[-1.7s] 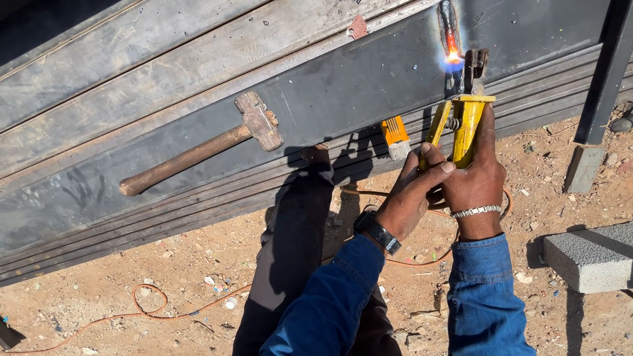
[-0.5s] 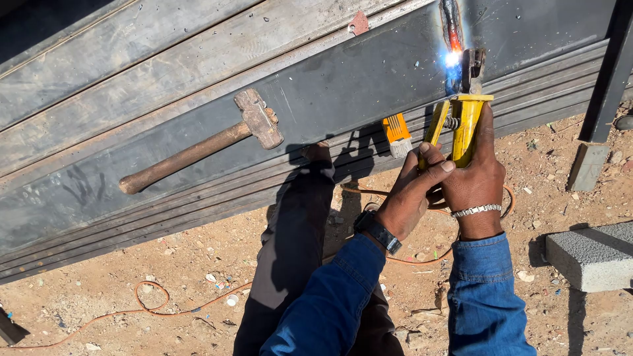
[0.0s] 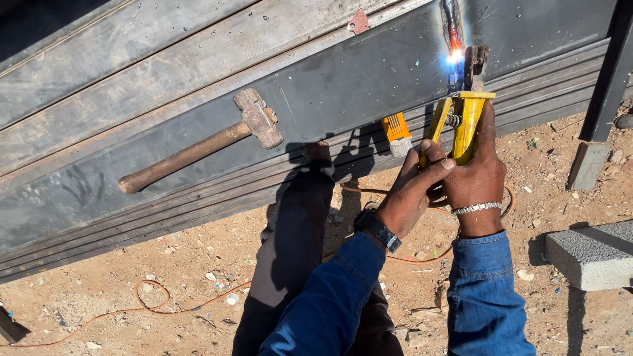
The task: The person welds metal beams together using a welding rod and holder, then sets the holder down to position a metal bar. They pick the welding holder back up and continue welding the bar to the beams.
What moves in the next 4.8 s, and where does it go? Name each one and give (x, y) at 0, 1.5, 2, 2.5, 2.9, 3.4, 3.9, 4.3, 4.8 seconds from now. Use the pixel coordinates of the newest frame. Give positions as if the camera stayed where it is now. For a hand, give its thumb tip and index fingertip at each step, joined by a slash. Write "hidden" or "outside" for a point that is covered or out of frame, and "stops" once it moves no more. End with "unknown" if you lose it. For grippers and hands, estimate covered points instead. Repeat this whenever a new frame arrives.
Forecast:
yellow welding electrode holder: (470, 105) (491, 323) outside outside outside (390, 327) outside outside outside
long welding rod: hidden hidden hidden hidden hidden hidden (418, 307) outside outside
left hand: (443, 166)/(442, 145) (349, 245)/(349, 230) (339, 204)/(332, 194) (382, 179)/(385, 176) (365, 163)/(367, 164) (476, 337)/(477, 332) (408, 332)/(403, 326) outside outside
right hand: (427, 143)/(492, 104) (499, 323)/(484, 314) outside outside outside (372, 333)/(375, 324) unknown

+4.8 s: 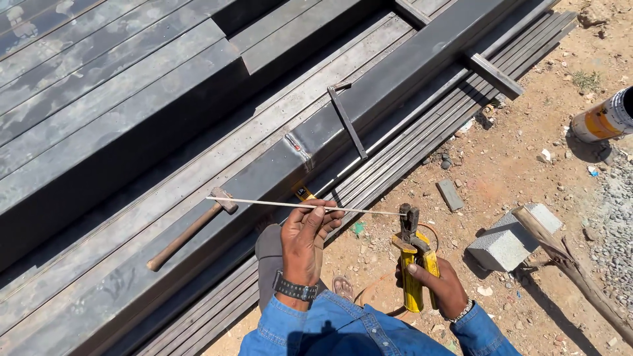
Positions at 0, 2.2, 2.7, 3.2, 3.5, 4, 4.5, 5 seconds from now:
yellow welding electrode holder: (415, 257) hidden (470, 227) (428, 196) (403, 177) (398, 166) (436, 121) (404, 184)
long welding rod: (305, 206) hidden (379, 183) (367, 141) (344, 127) (342, 123) (347, 128) (352, 132)
left hand: (319, 207)/(325, 202) (285, 235)/(271, 244) (330, 190)/(314, 183) (392, 200)/(420, 191) (385, 185)/(403, 167) (387, 179)/(399, 163) (342, 160)/(363, 147) (383, 187)/(402, 178)

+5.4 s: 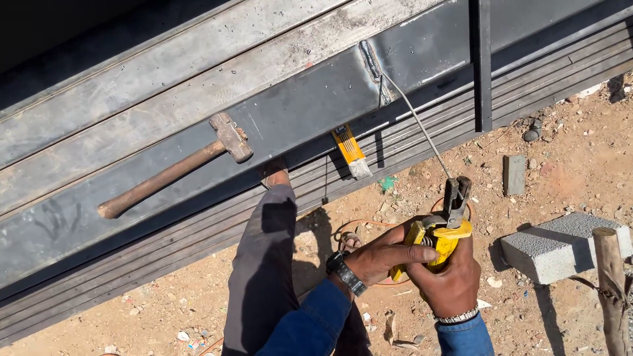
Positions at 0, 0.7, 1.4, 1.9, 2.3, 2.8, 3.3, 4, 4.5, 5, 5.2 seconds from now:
yellow welding electrode holder: (447, 238) (464, 237) (447, 237) (447, 236) (463, 234) (443, 233) (445, 234) (432, 233) (493, 229) (438, 231) (439, 234)
long welding rod: (417, 122) (436, 117) (413, 124) (412, 120) (440, 107) (411, 120) (412, 121) (403, 122) (473, 101) (407, 120) (407, 125)
left hand: (431, 254)/(447, 223) (428, 247)/(442, 223) (430, 259)/(447, 227) (430, 260)/(445, 226) (420, 247)/(441, 222) (423, 256)/(440, 228) (425, 259)/(443, 228) (399, 243)/(423, 230) (403, 236)/(430, 217) (409, 258)/(432, 225) (413, 263)/(432, 226)
right hand: (409, 256)/(445, 221) (430, 246)/(453, 220) (408, 255)/(445, 219) (408, 254)/(447, 217) (425, 242)/(460, 215) (404, 251)/(444, 214) (406, 253)/(441, 217) (412, 245)/(448, 217) (476, 236)/(482, 223) (394, 249)/(434, 212) (396, 250)/(434, 215)

